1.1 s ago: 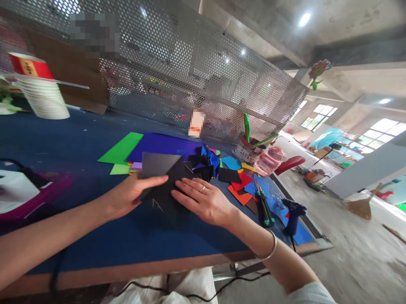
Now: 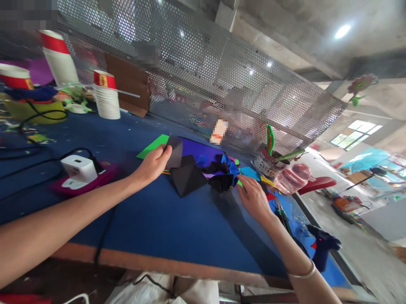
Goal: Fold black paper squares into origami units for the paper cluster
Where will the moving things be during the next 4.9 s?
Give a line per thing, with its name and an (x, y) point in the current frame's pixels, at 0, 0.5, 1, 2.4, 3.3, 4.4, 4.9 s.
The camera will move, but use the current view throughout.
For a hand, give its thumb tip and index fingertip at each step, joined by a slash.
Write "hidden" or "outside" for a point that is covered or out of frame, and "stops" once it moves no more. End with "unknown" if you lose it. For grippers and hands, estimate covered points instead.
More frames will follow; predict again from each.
black paper square: (174, 152) (168, 139) (169, 140) (189, 176) (189, 199) (199, 205) (200, 216)
black paper square: (188, 176) (184, 176) (182, 173) (182, 166) stops
left hand: (175, 147)/(166, 157) (160, 128)/(145, 147) (161, 129)/(148, 149) (190, 161)/(188, 171) (199, 184)/(190, 193) (174, 205)/(196, 198) (184, 218)/(199, 221)
right hand: (238, 185)/(234, 177) (191, 199)/(189, 190) (193, 176)/(190, 176) (198, 206)/(188, 206) (214, 208)/(201, 210) (214, 206)/(207, 214) (212, 222)/(206, 220)

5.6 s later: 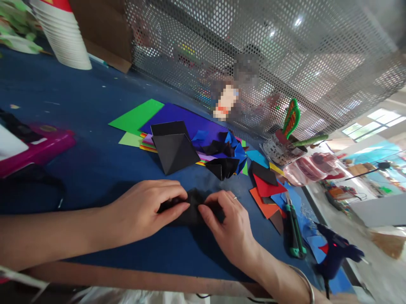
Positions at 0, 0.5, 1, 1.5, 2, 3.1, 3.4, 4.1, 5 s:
black paper square: (192, 209) (192, 212) (172, 259) (164, 266) (178, 258) (190, 217) (189, 208) (191, 201) (192, 200)
left hand: (188, 202)/(185, 208) (188, 200)/(189, 202) (178, 204)/(202, 195) (172, 205)/(202, 196) (188, 224)/(202, 211) (179, 236)/(184, 215) unknown
right hand: (200, 204)/(206, 208) (184, 222)/(203, 201) (208, 213)/(199, 198) (172, 276)/(198, 227) (192, 225)/(196, 219) (206, 228)/(186, 235) (199, 221)/(195, 224) (197, 201)/(200, 205) (197, 203)/(201, 201)

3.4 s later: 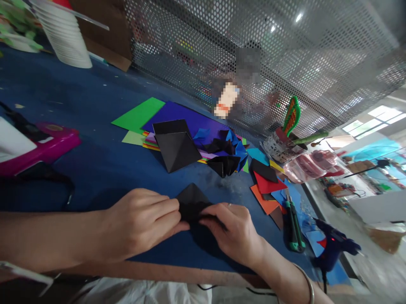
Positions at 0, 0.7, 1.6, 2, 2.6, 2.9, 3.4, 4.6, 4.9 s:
black paper square: (192, 204) (194, 197) (195, 197) (194, 197) (194, 211) (192, 214) (196, 220) (201, 209) (203, 210)
right hand: (202, 216)/(198, 219) (200, 198)/(202, 202) (200, 200)/(203, 198) (200, 198)/(204, 202) (199, 201)/(202, 211) (200, 200)/(203, 211) (204, 200)/(201, 211) (213, 196)/(211, 203) (219, 196)/(218, 208)

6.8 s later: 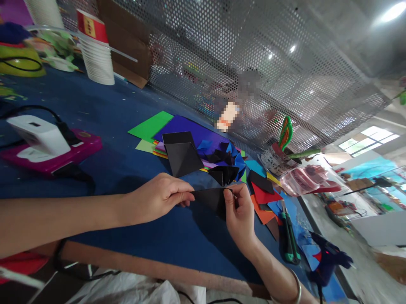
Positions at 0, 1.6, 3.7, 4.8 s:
black paper square: (211, 201) (208, 204) (203, 194) (202, 183)
left hand: (194, 193)/(187, 208) (198, 201)/(178, 212) (194, 186)/(192, 198) (192, 181)/(182, 196)
right hand: (227, 188)/(226, 197) (220, 191)/(220, 199) (217, 197)/(214, 199) (229, 190)/(224, 198)

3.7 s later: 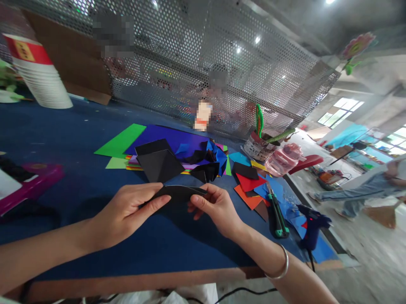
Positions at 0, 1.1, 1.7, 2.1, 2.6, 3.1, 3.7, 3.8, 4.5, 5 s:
black paper square: (180, 198) (176, 187) (177, 189) (179, 196) (185, 215) (183, 210) (184, 205) (186, 203) (190, 198) (191, 209)
left hand: (168, 193)/(171, 205) (166, 188)/(159, 205) (167, 190)/(165, 204) unknown
right hand: (189, 197)/(194, 199) (200, 188)/(203, 196) (201, 190)/(206, 199) (179, 214)/(192, 202) (173, 229)/(189, 232) (177, 223)/(184, 227) (180, 216)/(188, 220) (182, 215)/(191, 219) (185, 210)/(194, 214) (188, 228)/(204, 225)

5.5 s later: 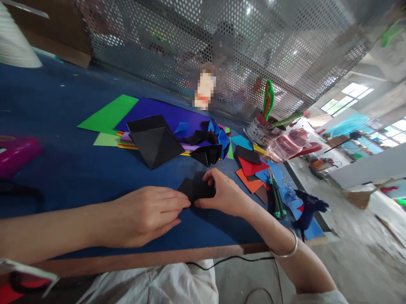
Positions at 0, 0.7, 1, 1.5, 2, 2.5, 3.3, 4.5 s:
left hand: (178, 215)/(193, 218) (177, 216)/(191, 217) (174, 216)/(192, 217) (174, 217)/(189, 217) (174, 217)/(188, 219) (174, 216)/(188, 219) (178, 207)/(173, 213) unknown
right hand: (196, 205)/(203, 183) (196, 205)/(204, 182) (214, 198)/(222, 180) (197, 205)/(202, 188) (209, 202)/(214, 187) (218, 195)/(219, 185) (192, 205)/(203, 201) (192, 204)/(204, 202)

